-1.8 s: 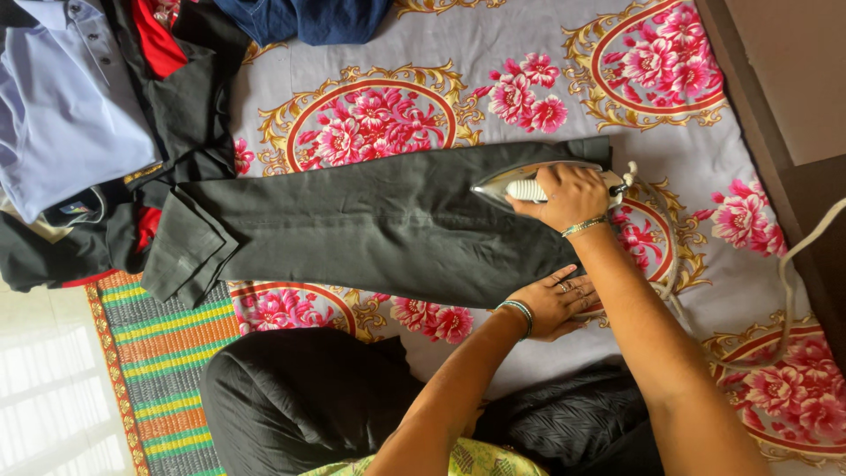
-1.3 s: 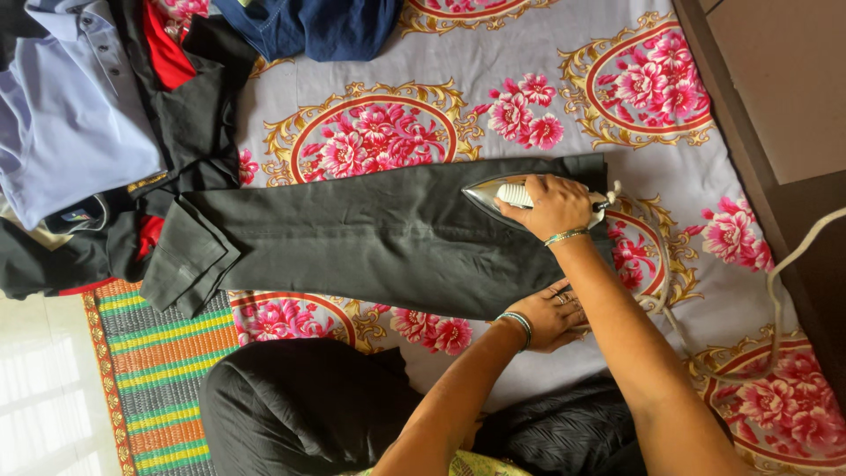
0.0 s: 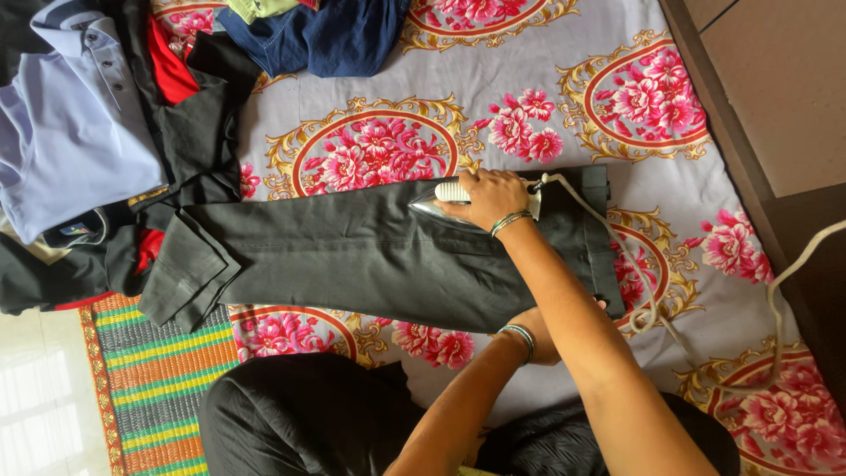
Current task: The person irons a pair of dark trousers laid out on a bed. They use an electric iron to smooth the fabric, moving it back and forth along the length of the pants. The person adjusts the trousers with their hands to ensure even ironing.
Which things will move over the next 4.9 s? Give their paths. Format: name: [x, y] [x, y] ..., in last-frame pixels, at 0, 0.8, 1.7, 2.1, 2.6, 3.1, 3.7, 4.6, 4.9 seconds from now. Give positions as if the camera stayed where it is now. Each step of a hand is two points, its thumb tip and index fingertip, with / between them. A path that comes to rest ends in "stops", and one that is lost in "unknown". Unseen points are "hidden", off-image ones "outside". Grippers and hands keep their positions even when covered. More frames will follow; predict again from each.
electric iron with white handle: [473, 201] [522, 193] [464, 212] [434, 220] [458, 221] [478, 226] [429, 232] [412, 220] [435, 213]
left hand: [572, 337]/[602, 317] [579, 350]/[592, 323] [574, 340]/[593, 314] [487, 340]/[512, 330] [383, 259]/[359, 225] [326, 252]/[284, 227] [352, 285]/[292, 232] stops
right hand: [440, 205]/[466, 181] [490, 194]/[518, 171] [435, 220]/[467, 203] [401, 222]/[431, 205] [425, 226]/[459, 208] [449, 240]/[479, 219] [397, 243]/[426, 221] [374, 217]/[411, 194] [400, 212]/[432, 183]

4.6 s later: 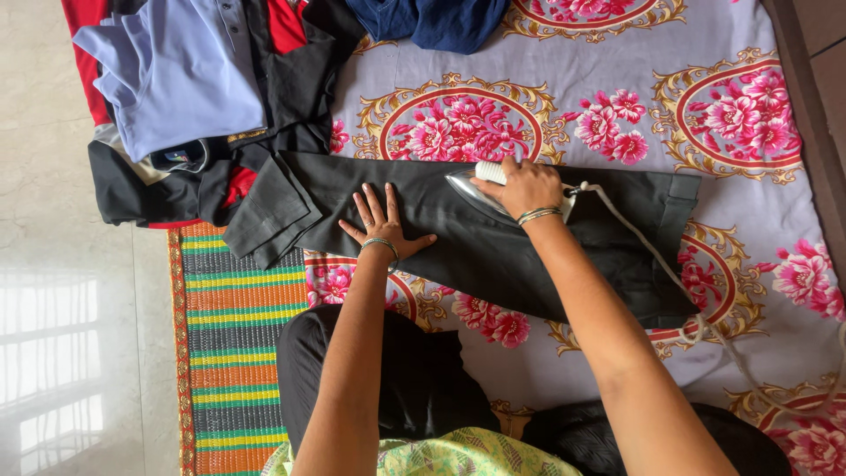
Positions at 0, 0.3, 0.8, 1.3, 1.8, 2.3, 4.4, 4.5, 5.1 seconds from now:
electric iron with white handle: [509, 192] [530, 189] [581, 197] [537, 184] [526, 184] [594, 186] outside outside [834, 326]
left hand: [437, 245]/[385, 185] [438, 243]/[386, 185] [438, 243]/[388, 186] [441, 249]/[387, 184] [443, 250]/[390, 185] [445, 250]/[392, 185] [479, 235]/[457, 178] [534, 268]/[530, 214] [657, 357]/[663, 311]
right hand: [473, 183]/[512, 167] [497, 183]/[531, 160] [551, 190]/[589, 172] [503, 179]/[535, 160] [493, 177]/[526, 151] [562, 177]/[603, 157] outside outside [835, 308]/outside

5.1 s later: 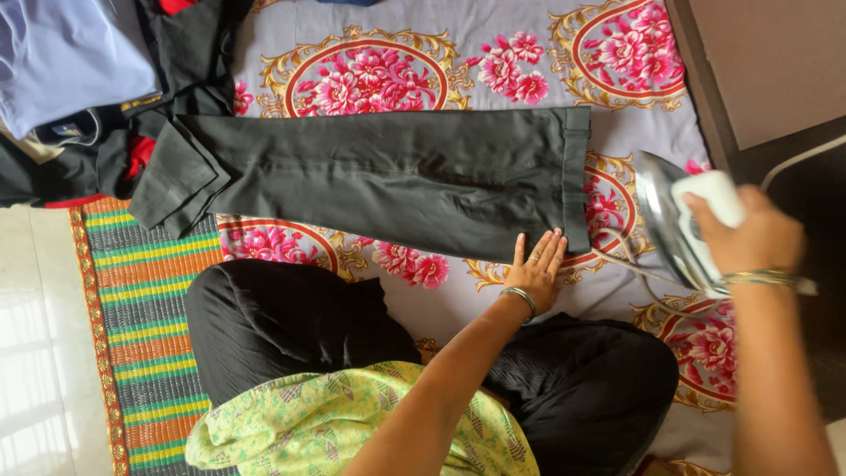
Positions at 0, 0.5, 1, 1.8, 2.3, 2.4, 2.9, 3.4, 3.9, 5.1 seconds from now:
electric iron with white handle: [691, 225] [518, 214] [511, 237] [495, 212] [495, 213] [490, 210] [485, 206] [463, 207] [428, 196] [497, 200]
dark grey trousers: [370, 176] [370, 176] [370, 176] [370, 176] [370, 176] [370, 176] [370, 176] [373, 157] [362, 156] [365, 160]
left hand: [560, 283]/[561, 239] [568, 298]/[580, 274] [447, 235]/[450, 211] [430, 226]/[411, 187] [419, 222]/[405, 183] [416, 221]/[404, 182] [367, 206]/[346, 180] [358, 220]/[350, 218] [367, 222]/[359, 215] [443, 245]/[414, 204]
right hand: [688, 207]/[728, 217] [496, 225]/[518, 200] [481, 247]/[503, 228] [466, 218]/[498, 202] [465, 219]/[498, 204] [462, 216]/[496, 200] [458, 209]/[491, 189] [433, 211]/[464, 198] [400, 193]/[433, 186] [465, 198]/[503, 191]

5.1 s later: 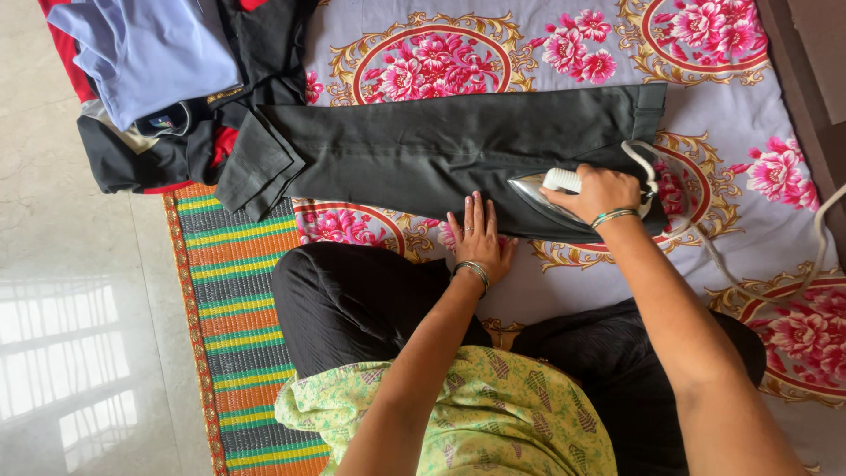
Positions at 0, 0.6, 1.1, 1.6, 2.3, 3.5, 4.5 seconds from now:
electric iron with white handle: [575, 194] [564, 195] [559, 194] [557, 175] [548, 164] [541, 163] [556, 159]
right hand: [542, 193]/[581, 185] [533, 193]/[572, 185] [527, 196]/[565, 186] [525, 176]/[565, 167] [514, 161]/[555, 156] [510, 166]/[546, 154] [522, 154]/[564, 149]

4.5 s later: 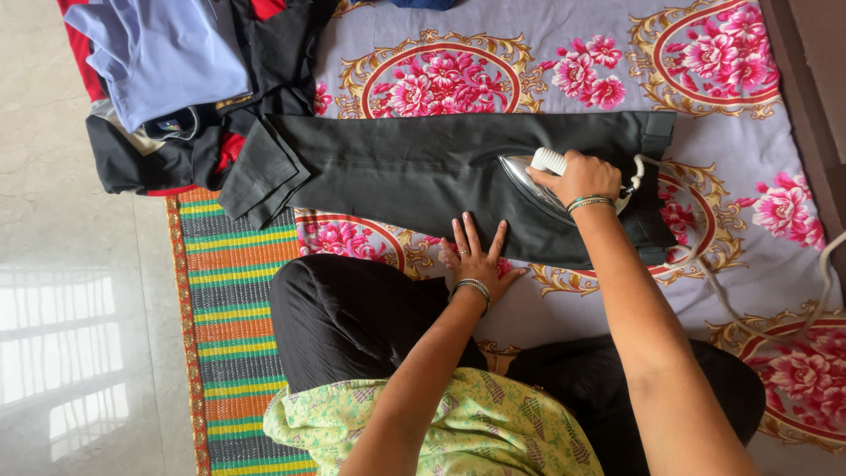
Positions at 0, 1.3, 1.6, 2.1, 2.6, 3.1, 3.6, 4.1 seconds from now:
electric iron with white handle: [562, 180] [549, 188] [545, 176] [569, 203] [581, 199] [585, 184] [572, 216] [573, 198]
left hand: [527, 271]/[504, 220] [528, 271]/[510, 221] [526, 270]/[509, 221] [528, 271]/[492, 218] [527, 270]/[491, 218] [526, 270]/[495, 217] [527, 270]/[487, 215] [526, 270]/[487, 216]
right hand: [528, 174]/[570, 170] [520, 194]/[555, 177] [512, 171]/[553, 166] [540, 212]/[571, 194] [550, 207]/[586, 192] [555, 178]/[599, 173] [540, 214]/[580, 206] [541, 195]/[584, 193]

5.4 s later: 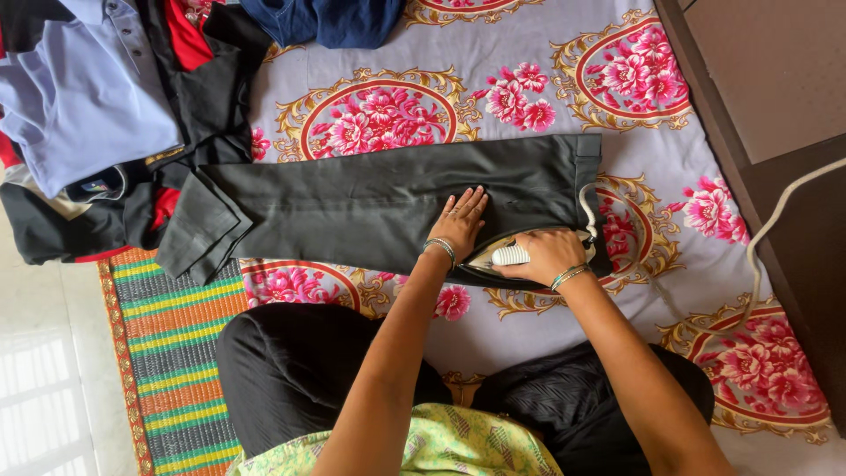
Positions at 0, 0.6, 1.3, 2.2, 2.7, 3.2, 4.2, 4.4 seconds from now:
electric iron with white handle: [526, 258] [522, 237] [517, 227] [476, 223] [481, 220] [528, 220] [484, 227] [506, 227]
left hand: [480, 224]/[484, 196] [435, 227]/[424, 192] [450, 261]/[408, 210] [460, 277]/[393, 219] stops
right hand: [497, 271]/[522, 250] [493, 240]/[530, 228] [490, 235]/[522, 219] [446, 227]/[478, 216] [453, 222]/[486, 211] [496, 218]/[533, 210] [456, 231]/[486, 218] [477, 231]/[508, 219]

